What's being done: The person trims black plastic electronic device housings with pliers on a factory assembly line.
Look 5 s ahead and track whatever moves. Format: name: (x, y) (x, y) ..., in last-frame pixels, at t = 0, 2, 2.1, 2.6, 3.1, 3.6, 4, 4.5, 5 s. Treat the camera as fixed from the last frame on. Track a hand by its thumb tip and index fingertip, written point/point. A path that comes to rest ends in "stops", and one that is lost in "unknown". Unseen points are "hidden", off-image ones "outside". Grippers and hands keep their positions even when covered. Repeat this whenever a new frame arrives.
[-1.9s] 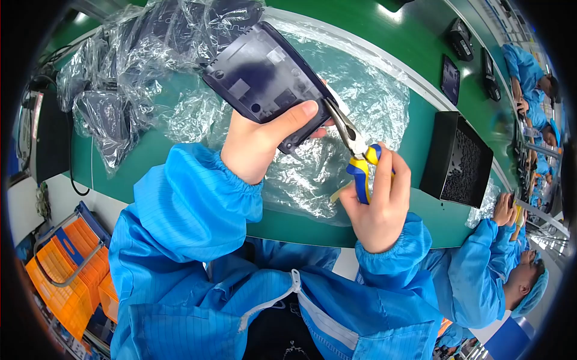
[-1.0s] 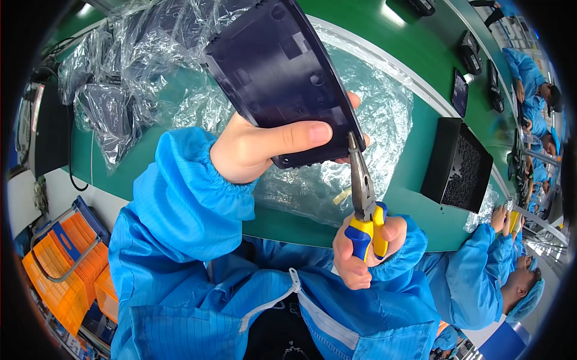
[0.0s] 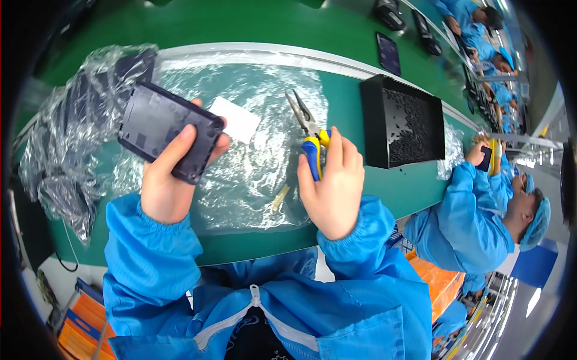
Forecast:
black plastic housing cover: (170, 131) (204, 127) (205, 127) (196, 124) (204, 131) (179, 119) (178, 116) (179, 117) (181, 110)
blue and yellow pliers: (312, 135) (315, 143) (315, 143) (315, 143) (315, 143) (313, 141) (302, 156) (279, 156) (283, 172)
left hand: (186, 128)/(196, 103) (206, 128)/(232, 123) (210, 131)/(237, 125) (226, 146)/(222, 117) (232, 147)/(231, 124) (201, 124)/(213, 110) (199, 122)/(211, 109) (200, 124)/(208, 110) (205, 127)/(208, 105)
right hand: (307, 160)/(337, 130) (246, 175)/(246, 164) (247, 175)/(246, 164) (253, 169)/(253, 154) (261, 154)/(262, 141) (300, 177)/(342, 135) (308, 184)/(325, 147) (293, 178)/(300, 142) (289, 193)/(284, 165)

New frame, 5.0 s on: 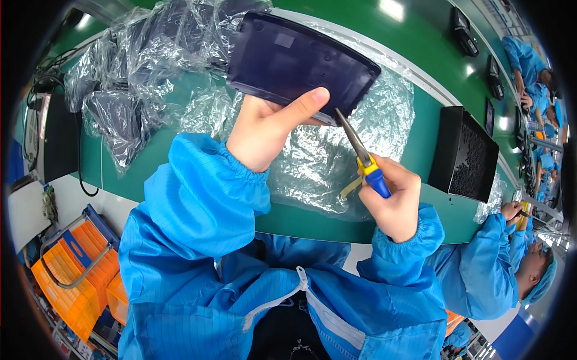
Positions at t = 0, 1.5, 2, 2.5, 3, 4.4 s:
black plastic housing cover: (300, 68) (317, 209) (385, 155) (298, 60) (336, 98) (395, 30)
blue and yellow pliers: (366, 164) (309, 258) (334, 238) (382, 163) (390, 148) (375, 163)
small clear plastic bag: (204, 112) (204, 112) (204, 112) (204, 112) (204, 112) (68, 155)
left hand: (325, 93)/(325, 75) (273, 172)/(317, 178) (335, 137)/(359, 144) (296, 78)/(300, 62) (326, 132)/(327, 95) (67, 173)/(59, 173)
right hand: (363, 184)/(366, 158) (329, 276)/(291, 289) (345, 268)/(296, 266) (371, 186)/(395, 165) (383, 156)/(408, 142) (411, 61)/(418, 44)

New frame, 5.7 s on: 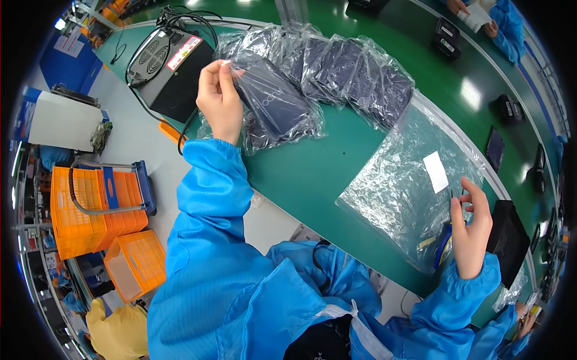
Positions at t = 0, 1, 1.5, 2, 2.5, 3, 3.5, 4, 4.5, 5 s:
small clear plastic bag: (268, 97) (389, 229) (419, 232) (372, 154) (358, 154) stops
black plastic housing cover: hidden (383, 226) (361, 206) (295, 128) (383, 181) (431, 213) (393, 186) (391, 211) (434, 211) (429, 183)
black plastic housing cover: (270, 97) (382, 223) (361, 202) (293, 125) (384, 186) (430, 217) (428, 221) (408, 217) stops
left hand: (227, 66)/(230, 64) (363, 166)/(374, 168) (344, 165)/(363, 167) (253, 127)/(271, 117) (364, 210)/(372, 190) (416, 250)/(424, 190) (402, 186)/(409, 175) (395, 217)/(398, 203) (409, 252)/(430, 200) (442, 204)/(437, 174)
right hand: (458, 203)/(465, 182) (426, 235)/(414, 251) (474, 219)/(443, 224) (366, 186)/(362, 168) (419, 193)/(410, 159) (453, 218)/(451, 186) (452, 213)/(449, 195) (430, 217)/(444, 194) (450, 234)/(444, 223) (500, 261)/(501, 260)

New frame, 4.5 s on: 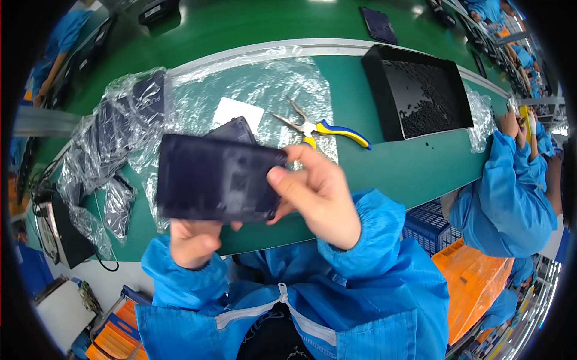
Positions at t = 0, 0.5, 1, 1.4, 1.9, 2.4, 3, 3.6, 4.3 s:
blue and yellow pliers: (311, 130) (311, 130) (311, 130) (311, 130) (311, 130) (308, 131) (327, 133) (307, 153) (296, 184)
black plastic housing cover: (221, 178) (206, 152) (218, 131) (207, 143) (202, 160) (195, 140) (196, 135) (197, 134) (177, 133)
left hand: (212, 249)/(212, 170) (234, 156)/(227, 123) (246, 141)/(249, 112) (252, 171)/(255, 134) (257, 184)/(263, 151) (242, 154)/(240, 125) (232, 142)/(233, 117) (235, 146)/(235, 122) (222, 156)/(221, 118)
right hand: (274, 175)/(268, 163) (429, 115)/(430, 112) (421, 122)/(420, 120) (332, 142)/(326, 138) (284, 154)/(274, 160) (302, 165)/(313, 135) (330, 165)/(344, 128) (321, 176)/(325, 137) (328, 205)/(294, 211)

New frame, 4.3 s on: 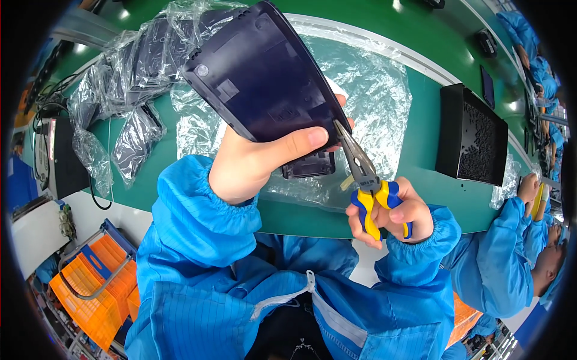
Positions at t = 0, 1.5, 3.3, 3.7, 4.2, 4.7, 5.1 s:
blue and yellow pliers: (371, 186) (405, 138) stops
black plastic housing cover: (269, 81) (272, 90) (309, 252) (306, 252) (305, 253) (305, 214) (313, 141)
left hand: (322, 132)/(327, 88) (295, 102)/(301, 87) (323, 218)/(326, 207) (333, 216)/(325, 207) (330, 219)/(340, 213) (340, 211)/(355, 188) (347, 155)/(353, 138)
right hand: (392, 217)/(352, 211) (469, 160)/(470, 158) (363, 199)/(358, 189) (366, 201)/(359, 193) (363, 209)/(357, 202) (364, 190)/(358, 176) (371, 164)/(379, 153)

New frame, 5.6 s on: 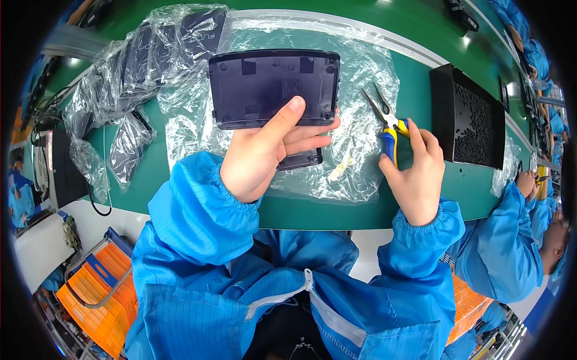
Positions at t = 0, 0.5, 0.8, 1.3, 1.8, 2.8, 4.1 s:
blue and yellow pliers: (391, 124) (370, 148) (367, 144) (361, 174) (357, 221) (393, 160) (396, 122)
black plastic housing cover: (274, 88) (264, 87) (263, 87) (262, 77) (267, 105) outside outside
black plastic housing cover: (299, 155) (299, 155) (299, 155) (299, 155) (299, 155) (299, 155) (329, 140)
left hand: (297, 94)/(316, 89) (292, 94)/(311, 93) (287, 94)/(308, 88) (281, 99)/(307, 92) (280, 131)/(315, 111) outside (277, 173)/(308, 86)
right hand: (389, 158)/(412, 124) (386, 183)/(396, 137) (378, 175)/(391, 130) (364, 208)/(353, 189) (389, 227)/(340, 263) (411, 182)/(359, 167) (348, 153)/(388, 122)

